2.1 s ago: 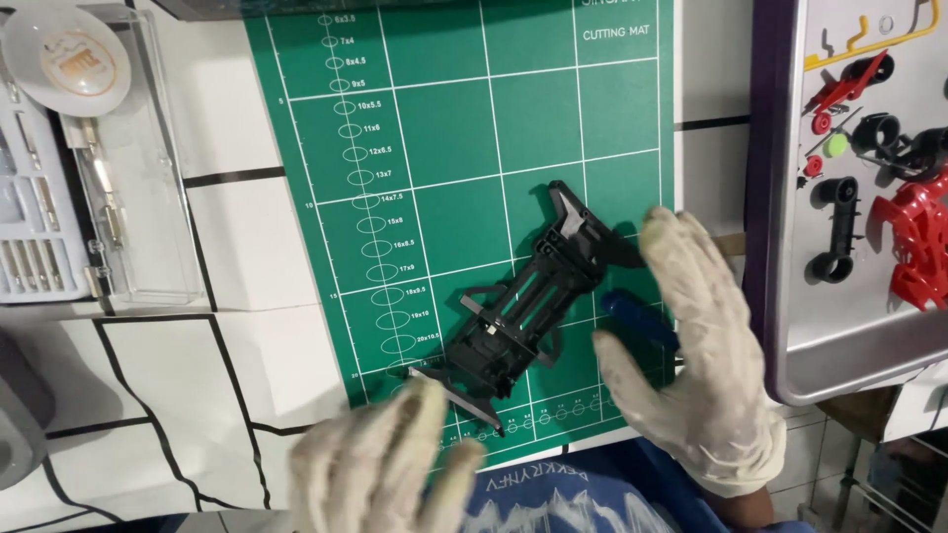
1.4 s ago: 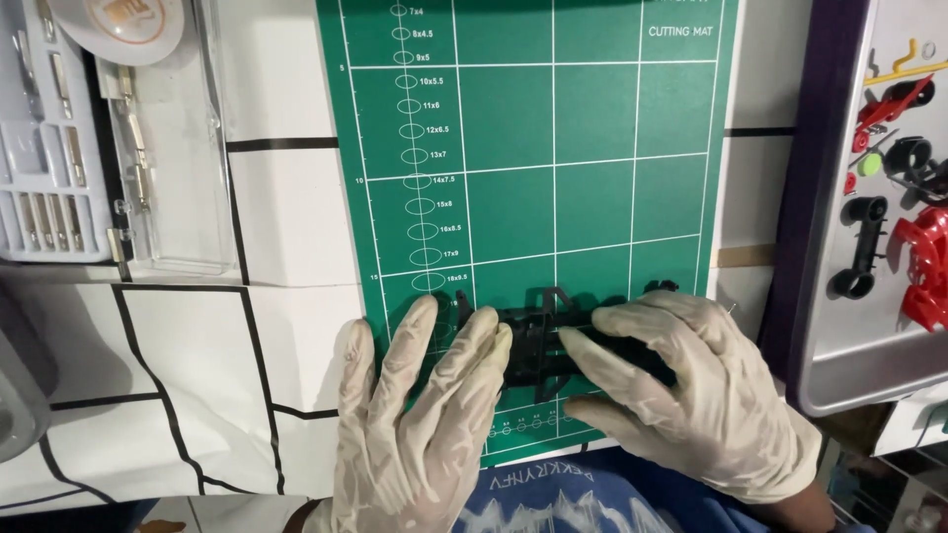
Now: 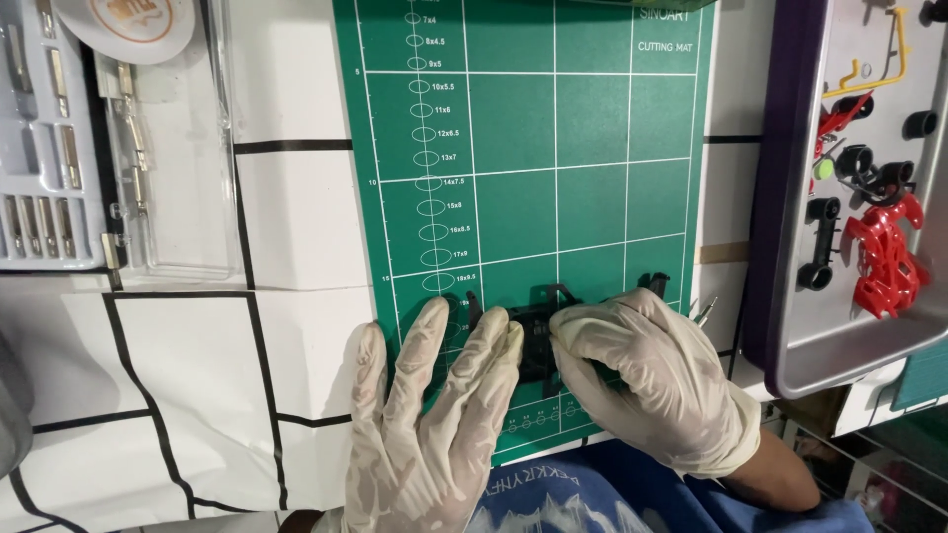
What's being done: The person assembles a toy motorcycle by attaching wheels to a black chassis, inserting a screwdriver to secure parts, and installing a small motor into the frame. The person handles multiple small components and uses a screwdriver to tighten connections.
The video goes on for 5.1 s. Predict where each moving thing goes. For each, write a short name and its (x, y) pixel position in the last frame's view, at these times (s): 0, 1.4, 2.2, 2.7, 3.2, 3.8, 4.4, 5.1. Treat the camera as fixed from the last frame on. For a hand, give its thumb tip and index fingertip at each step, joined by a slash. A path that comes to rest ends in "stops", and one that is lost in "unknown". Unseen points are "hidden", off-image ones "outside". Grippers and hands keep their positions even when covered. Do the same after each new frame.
black toy chassis: (545, 341) (568, 338) (555, 339) (570, 335) (579, 341) stops
left hand: (513, 368)/(521, 330) (520, 390)/(492, 318) (515, 385)/(488, 314) (518, 384)/(490, 310) (512, 396)/(485, 314) (515, 406)/(486, 306) (478, 418)/(429, 324) (481, 426)/(438, 335)
right hand: (565, 320)/(577, 349) (635, 358)/(701, 372) (589, 359)/(602, 346) (633, 360)/(678, 366) outside (926, 238)/(925, 193) (858, 132)/(841, 110) (889, 144)/(887, 116)

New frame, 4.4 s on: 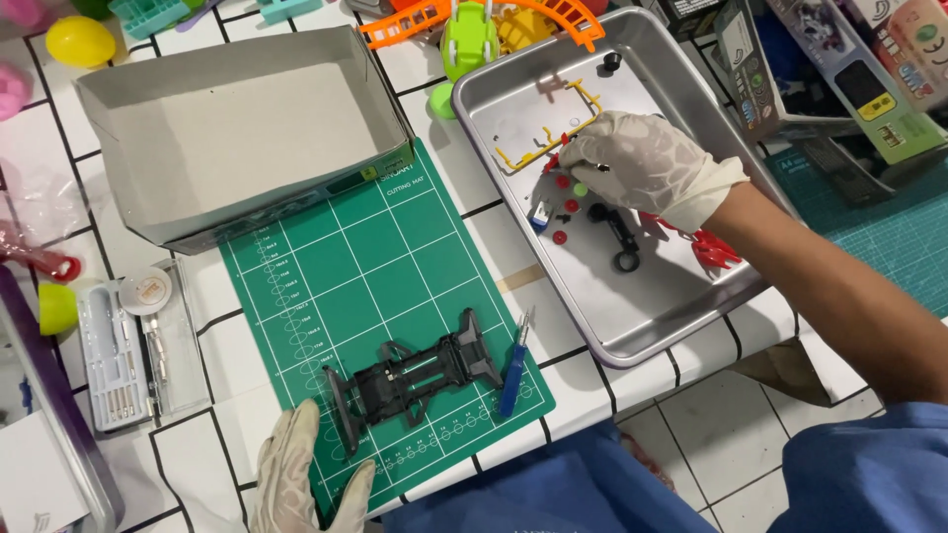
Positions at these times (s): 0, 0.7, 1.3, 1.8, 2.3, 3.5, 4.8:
black toy chassis: (410, 381) (410, 381) (410, 381) (410, 381) (410, 381) (397, 385) (374, 387)
small metal contact clip: hidden hidden hidden hidden (466, 487) hidden (442, 444)
left hand: (372, 466)/(305, 402) (372, 470)/(305, 406) (342, 471)/(294, 439) (344, 454)/(316, 417) (469, 490)/(450, 469) (394, 446)/(301, 360) (428, 470)/(415, 448)
right hand: (577, 168)/(567, 160) (594, 167)/(588, 151) (617, 149)/(609, 147) (626, 141)/(625, 124) (479, 467)/(479, 454) (532, 442)/(519, 406) (475, 444)/(480, 391)

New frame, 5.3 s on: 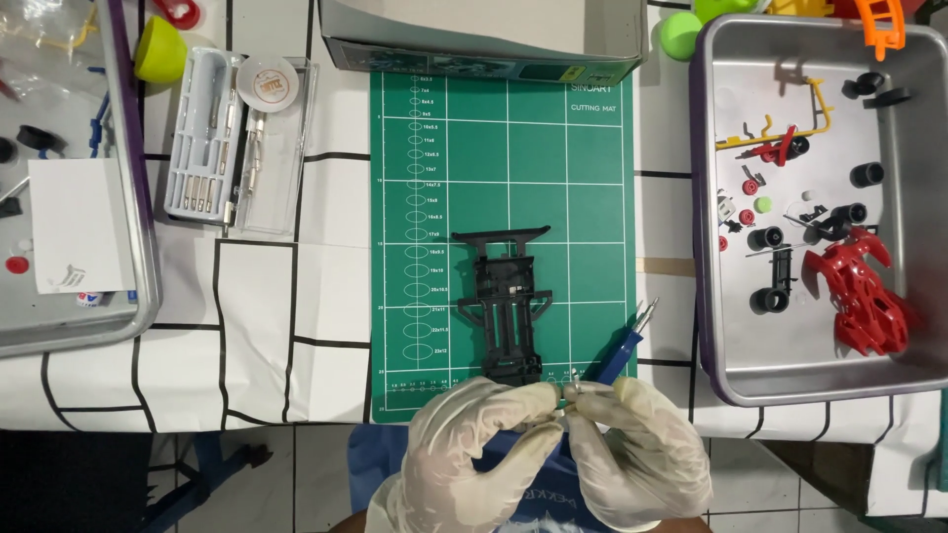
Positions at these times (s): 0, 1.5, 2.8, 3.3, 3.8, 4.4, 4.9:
small metal contact clip: (570, 388) (557, 401) (498, 276) (498, 271) stops
left hand: (553, 415)/(548, 394) (519, 397)/(512, 418) (467, 313)/(465, 277) (468, 316)/(462, 285) (462, 313)/(461, 285) (458, 315)/(463, 280) (445, 311)/(447, 276)
right hand: (571, 402)/(624, 376) (598, 409)/(610, 334) (505, 280)/(494, 238) (495, 271)/(477, 236) (537, 251)/(521, 240) (563, 258)/(546, 235) (686, 344)/(648, 311)

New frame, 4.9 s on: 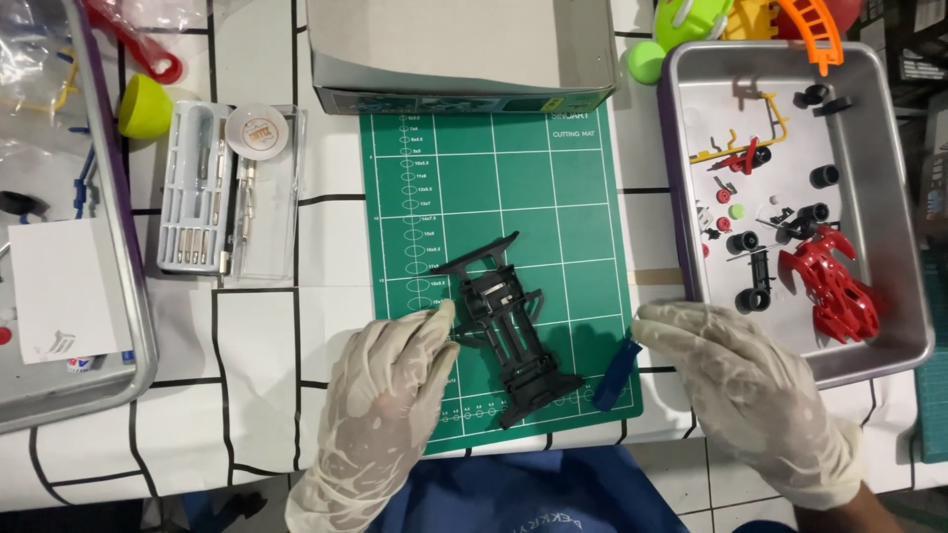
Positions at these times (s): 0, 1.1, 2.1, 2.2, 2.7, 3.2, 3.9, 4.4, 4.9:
small silver and blue motor: (705, 218) (705, 218) (705, 218) (705, 218) (705, 218) (726, 208) outside outside (782, 416)
tiny white pinion gear: (772, 200) (772, 200) (772, 200) (772, 200) (772, 200) hidden hidden hidden (662, 326)
left hand: (451, 340)/(451, 307) (460, 345)/(455, 315) (462, 346)/(468, 320) (461, 345)/(469, 321) (461, 347)/(468, 322) (471, 353)/(470, 332) (784, 182)/(785, 188) (877, 202)/(894, 201) (692, 344)/(714, 317)
right hand: (684, 350)/(647, 323) (910, 333)/(912, 284) (826, 266)/(809, 241) (807, 257)/(789, 233) (810, 251)/(788, 236) (734, 228)/(736, 192) outside outside (779, 440)/(802, 390)

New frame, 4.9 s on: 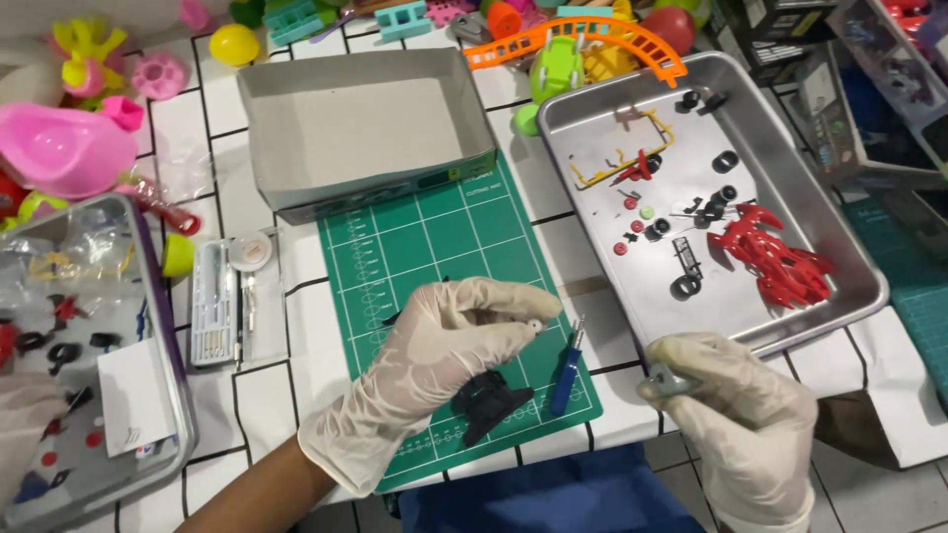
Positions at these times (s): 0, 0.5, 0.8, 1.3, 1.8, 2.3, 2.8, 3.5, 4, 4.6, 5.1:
small silver and blue motor: (670, 381) (549, 394) (549, 391) (556, 392) (546, 380) (543, 375) (550, 380) (544, 369) (535, 365) stops
tiny white pinion gear: (535, 324) (513, 358) (500, 378) (518, 390) (509, 364) hidden hidden (509, 352) (503, 350) (507, 357) hidden
left hand: (534, 330)/(553, 306) (504, 385)/(509, 356) (515, 388)/(506, 358) (527, 398)/(520, 371) (519, 371)/(520, 342) (512, 364)/(514, 341) (508, 356)/(524, 370) (515, 360)/(511, 336) (508, 352)/(507, 327) (507, 373)/(508, 317) (502, 380)/(507, 346)
right hand: (667, 403)/(675, 353) (544, 403)/(549, 362) (542, 406)/(556, 363) (549, 407)/(561, 372) (539, 398)/(559, 363) (537, 388)/(557, 353) (539, 385)/(572, 354) (530, 374)/(545, 357) (523, 375)/(539, 350) (524, 373)/(532, 338) (525, 382)/(522, 347)

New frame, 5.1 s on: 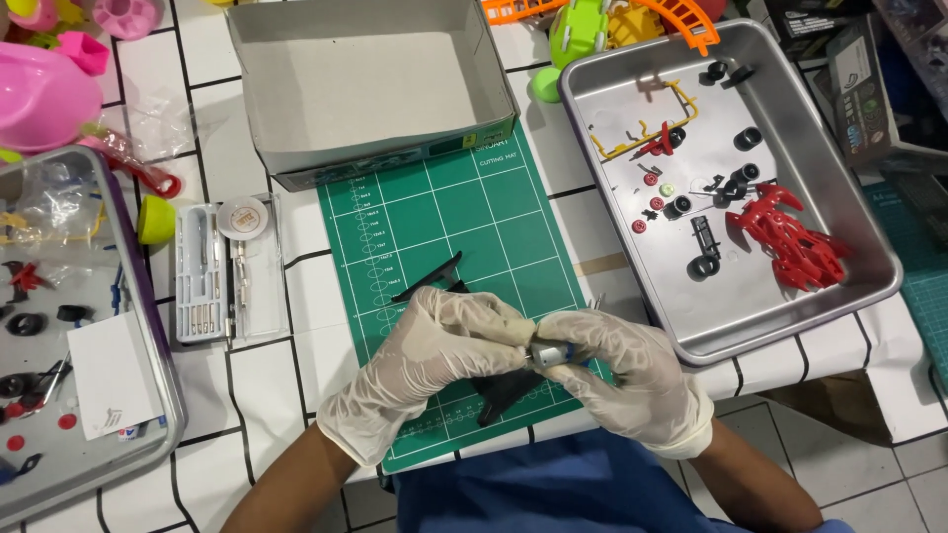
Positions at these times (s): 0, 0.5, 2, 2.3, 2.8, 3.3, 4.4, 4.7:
small silver and blue motor: (552, 354) (559, 358) (533, 361) (529, 363) (531, 370) (531, 372) (540, 366) (538, 370)
left hand: (527, 365)/(533, 329) (518, 362)/(525, 330) (510, 364)/(512, 341) (510, 361)/(522, 340) (501, 380)/(514, 356) (507, 378)/(517, 365) (519, 377)/(528, 363) (518, 378)/(521, 366)
right hand: (549, 367)/(549, 331) (551, 358)/(554, 334) (541, 363)/(536, 322) (535, 359)/(535, 325) (535, 367)/(538, 330) (532, 370)/(541, 335) (541, 376)/(533, 329) (539, 378)/(528, 333)

